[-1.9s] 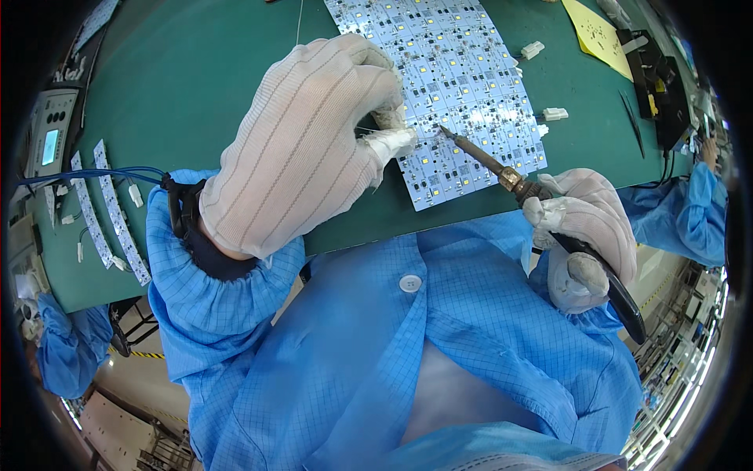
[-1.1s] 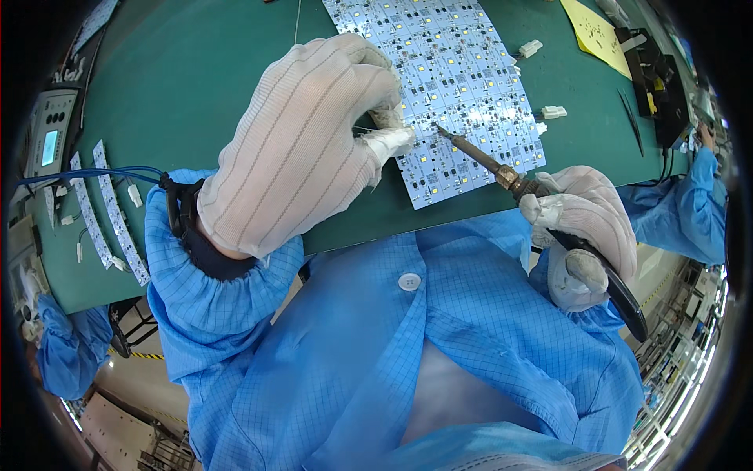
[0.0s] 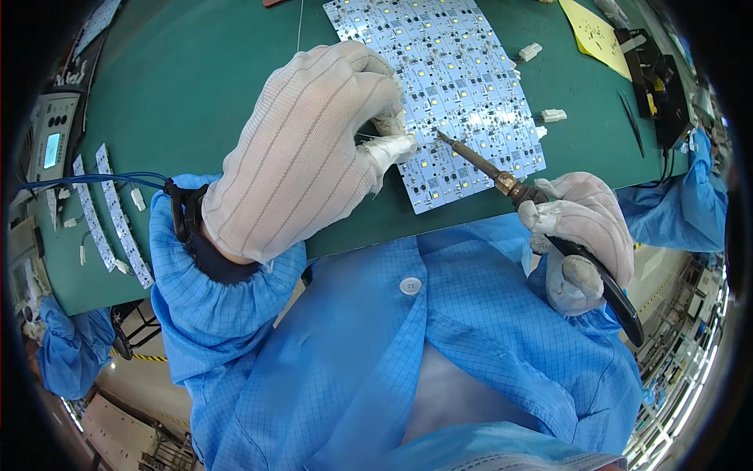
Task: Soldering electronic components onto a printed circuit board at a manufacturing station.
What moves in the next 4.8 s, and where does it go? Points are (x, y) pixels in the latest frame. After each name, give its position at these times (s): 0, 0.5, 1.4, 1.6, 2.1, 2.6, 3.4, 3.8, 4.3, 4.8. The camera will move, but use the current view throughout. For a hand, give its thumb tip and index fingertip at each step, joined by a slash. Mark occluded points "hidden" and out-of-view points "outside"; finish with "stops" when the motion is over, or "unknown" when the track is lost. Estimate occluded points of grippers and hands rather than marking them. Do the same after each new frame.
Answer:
right hand: (576, 306)/(545, 211) (573, 300)/(540, 220) (559, 304)/(538, 218) (570, 298)/(545, 217) (569, 320)/(538, 213) (565, 291)/(541, 211) (589, 303)/(545, 226) (583, 310)/(544, 213) (578, 297)/(541, 211) (568, 310)/(540, 218)

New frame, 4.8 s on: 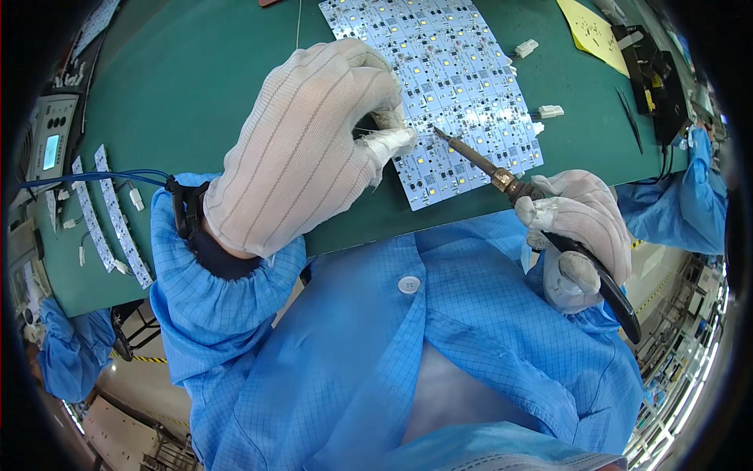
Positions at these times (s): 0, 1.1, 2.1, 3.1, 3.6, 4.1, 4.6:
soldering iron: (526, 195) (526, 192) (527, 195) (542, 196) (597, 155) (637, 45) (554, 192)
left hand: (393, 146)/(376, 122) (395, 147)/(382, 117) (394, 146)/(382, 120) (394, 146)/(381, 121) (395, 132)/(386, 107) (390, 131)/(382, 105) (386, 131)/(375, 106)
right hand: (568, 304)/(539, 213) (578, 309)/(538, 209) (577, 302)/(543, 214) (579, 281)/(556, 210) (657, 223)/(620, 159) (628, 74)/(636, 58) (613, 281)/(570, 225)

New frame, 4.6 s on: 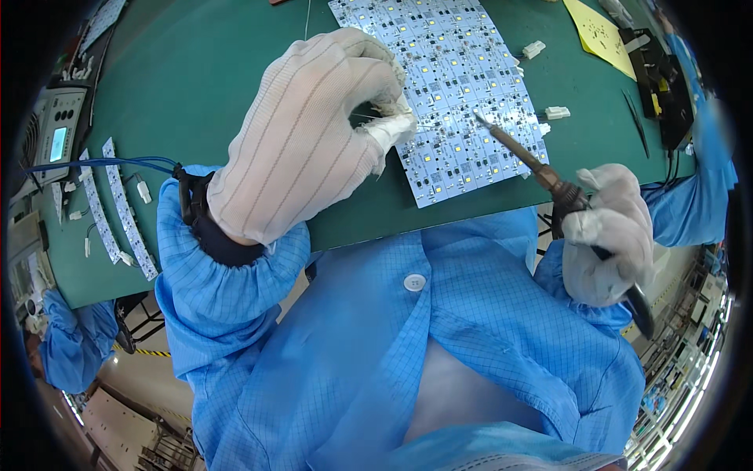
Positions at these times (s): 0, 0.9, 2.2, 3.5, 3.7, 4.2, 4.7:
soldering iron: (567, 197) (561, 170) (656, 63) (593, 130) (592, 130) (646, 130) (661, 98)
thin solder wire: (307, 28) (314, 25) outside outside outside outside outside
left hand: (399, 128)/(388, 102) (405, 132)/(394, 109) (385, 86)/(374, 80) (390, 59)/(380, 46) (393, 57)/(383, 45) (372, 57)/(363, 42) (349, 56)/(334, 49)
right hand: (622, 289)/(582, 231) (633, 200)/(593, 160) (646, 77)/(649, 51) (629, 151)/(630, 117) (634, 153)/(627, 117) (678, 157)/(668, 129) (678, 109)/(673, 91)

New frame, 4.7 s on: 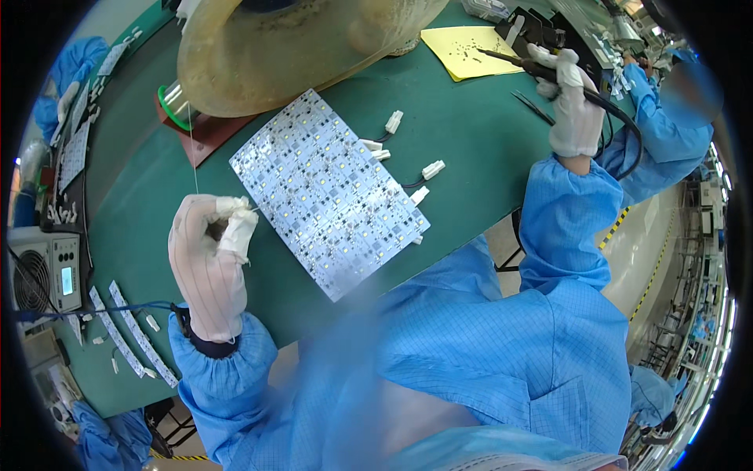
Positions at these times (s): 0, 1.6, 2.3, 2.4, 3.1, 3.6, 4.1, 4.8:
soldering iron: (544, 72) (523, 41) (540, 49) (544, 61) (404, 286) (363, 303) (364, 299) (359, 302)
thin solder wire: (195, 179) (193, 176) (193, 177) (194, 181) (198, 206) (201, 212) (204, 211) (208, 210)
left hand: (244, 215)/(234, 212) (230, 206)/(220, 212) (228, 208)/(219, 211) (231, 212)/(223, 214) (278, 260)/(259, 251) (286, 259)/(267, 251) (289, 256)/(271, 250) (292, 256)/(276, 251)
right hand: (562, 70)/(553, 54) (534, 20)/(522, 32) (544, 52)/(548, 22) (557, 65)/(562, 34) (456, 343)/(432, 287) (379, 366)/(393, 304) (376, 353)/(390, 302) (373, 370)/(382, 311)

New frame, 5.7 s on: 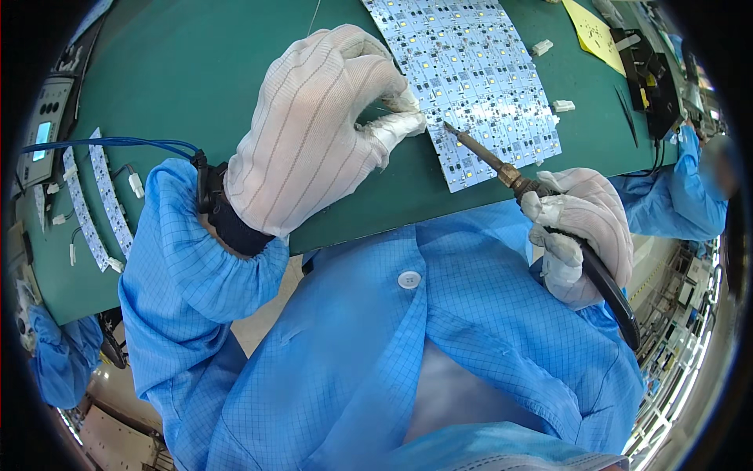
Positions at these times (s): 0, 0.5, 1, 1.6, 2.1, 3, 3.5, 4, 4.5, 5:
soldering iron: (532, 193) (530, 193) (530, 194) (551, 194) (566, 198) (539, 194) (534, 194) (532, 194) (547, 195) (531, 196)
right hand: (539, 264)/(547, 210) (535, 270)/(539, 212) (539, 265)/(543, 213) (585, 277)/(561, 204) (605, 278)/(570, 226) (583, 257)/(550, 202) (566, 259)/(545, 204) (561, 257)/(540, 217) (589, 275)/(555, 211) (564, 275)/(547, 217)

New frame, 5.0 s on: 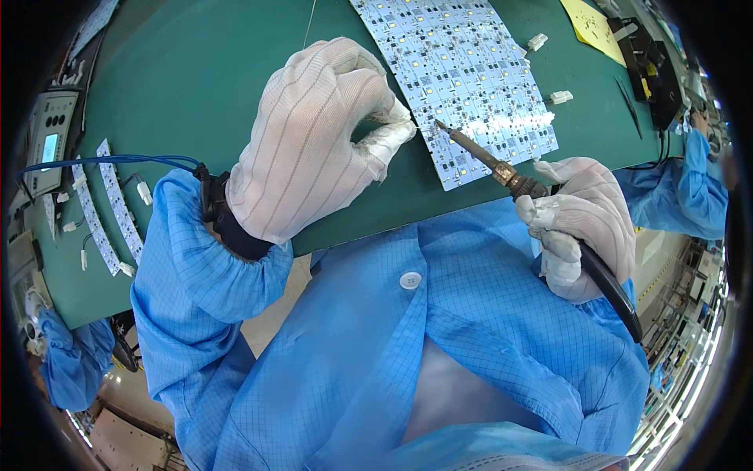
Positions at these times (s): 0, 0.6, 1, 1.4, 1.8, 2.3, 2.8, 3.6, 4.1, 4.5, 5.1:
soldering iron: (528, 191) (550, 178) (544, 157) (542, 153) (656, 76) (662, 77) (571, 110) (594, 134) (610, 127) (614, 133) (620, 129)
white LED circuit board panel: (459, 72) (459, 72) (459, 72) (459, 72) (459, 72) (459, 72) (453, 72) (480, 61) (471, 58) (473, 59) (481, 44)
thin solder wire: (306, 35) (299, 29) (305, 37) (303, 33) outside outside outside hidden hidden hidden hidden
left hand: (392, 134)/(382, 116) (391, 120)/(373, 103) (397, 129)/(381, 110) (392, 118)/(377, 104) (304, 45)/(284, 35) (279, 26)/(278, 7) (348, 2)/outside outside outside outside outside
right hand: (563, 270)/(547, 212) (591, 246)/(562, 194) (596, 161)/(567, 148) (603, 158)/(568, 148) (642, 85)/(658, 67) (644, 92)/(645, 68) (530, 156)/(551, 116) (539, 164)/(569, 154) (567, 187)/(599, 147) (579, 192)/(620, 132) (581, 175)/(632, 138)

